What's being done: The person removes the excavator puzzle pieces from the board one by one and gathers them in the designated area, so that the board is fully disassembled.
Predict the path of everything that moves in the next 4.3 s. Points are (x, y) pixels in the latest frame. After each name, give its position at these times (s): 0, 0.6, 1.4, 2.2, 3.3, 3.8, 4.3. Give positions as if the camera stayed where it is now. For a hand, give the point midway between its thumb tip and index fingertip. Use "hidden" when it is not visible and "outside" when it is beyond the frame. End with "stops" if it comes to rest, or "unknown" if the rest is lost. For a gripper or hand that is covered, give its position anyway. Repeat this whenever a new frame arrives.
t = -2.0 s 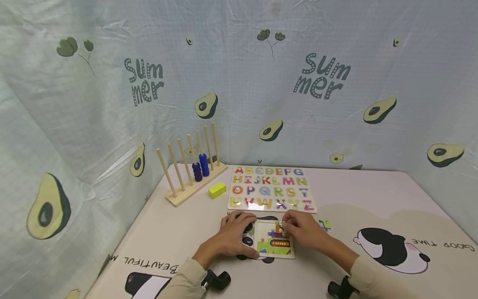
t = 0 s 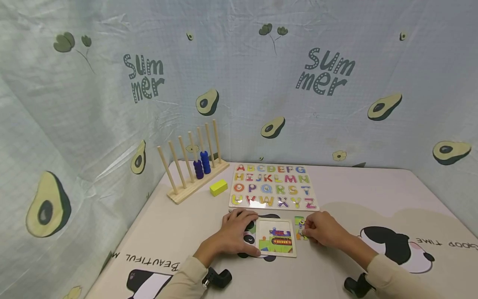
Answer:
purple and red center puzzle piece: (276, 233) (276, 233) (276, 233) (275, 233) (277, 231) (279, 228) (295, 226)
right hand: (301, 234) (302, 234) (275, 232) (271, 236) (272, 230) (276, 225) (293, 222)

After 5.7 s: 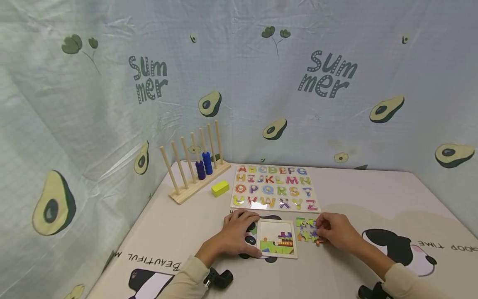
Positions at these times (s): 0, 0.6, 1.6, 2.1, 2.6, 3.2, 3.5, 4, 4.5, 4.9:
purple middle-right puzzle piece: (286, 237) (286, 237) (286, 237) (286, 237) (286, 236) (286, 235) (286, 235) (286, 236) (287, 233) (297, 230)
right hand: (313, 230) (312, 232) (300, 230) (278, 237) (279, 239) (279, 239) (279, 240) (278, 238) (281, 231) (291, 227)

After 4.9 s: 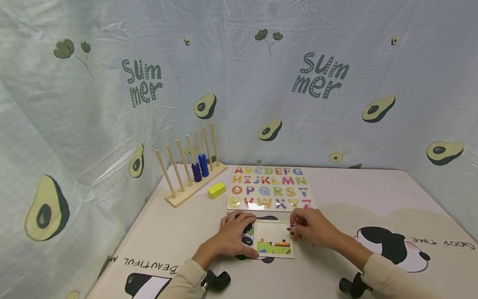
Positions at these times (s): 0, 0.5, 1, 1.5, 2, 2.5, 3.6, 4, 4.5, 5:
purple middle-right puzzle piece: (294, 230) (310, 227) (322, 232) (325, 234) (325, 233) (324, 232) (327, 235) stops
right hand: (288, 227) (304, 227) (315, 232) (321, 233) (322, 232) (317, 229) (261, 241) (259, 246) stops

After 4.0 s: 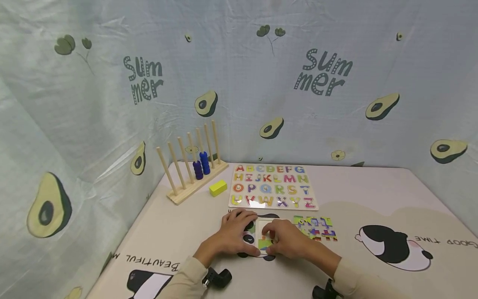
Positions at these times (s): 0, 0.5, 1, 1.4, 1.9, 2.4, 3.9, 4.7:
green and blue corner puzzle piece: (264, 244) (264, 243) (263, 243) (266, 242) (288, 239) (302, 243) (301, 245) hidden
right hand: (260, 244) (260, 245) (259, 243) (261, 237) (282, 233) (297, 240) (297, 240) (272, 247)

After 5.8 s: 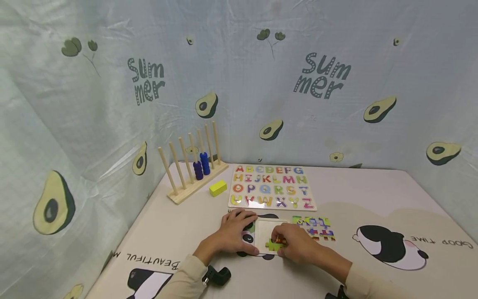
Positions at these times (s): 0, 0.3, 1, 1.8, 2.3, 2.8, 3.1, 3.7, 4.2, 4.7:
lime green edge puzzle piece: (273, 246) (274, 246) (278, 241) (304, 239) (313, 244) (314, 247) (313, 248) (314, 248) (313, 248) hidden
right hand: (272, 249) (272, 247) (275, 237) (299, 235) (309, 239) (313, 243) (315, 245) (316, 246) (313, 244) (285, 240)

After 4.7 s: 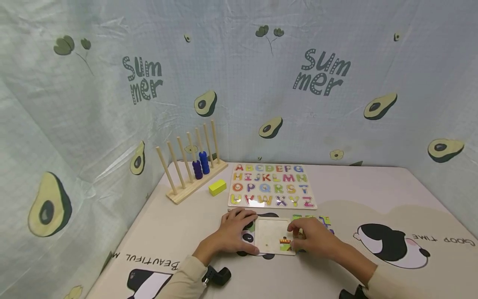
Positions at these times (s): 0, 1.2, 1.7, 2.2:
green and orange corner puzzle piece: (285, 244) (288, 239) (314, 234) (328, 241)
right hand: (285, 240) (282, 237) (305, 231) (323, 237)

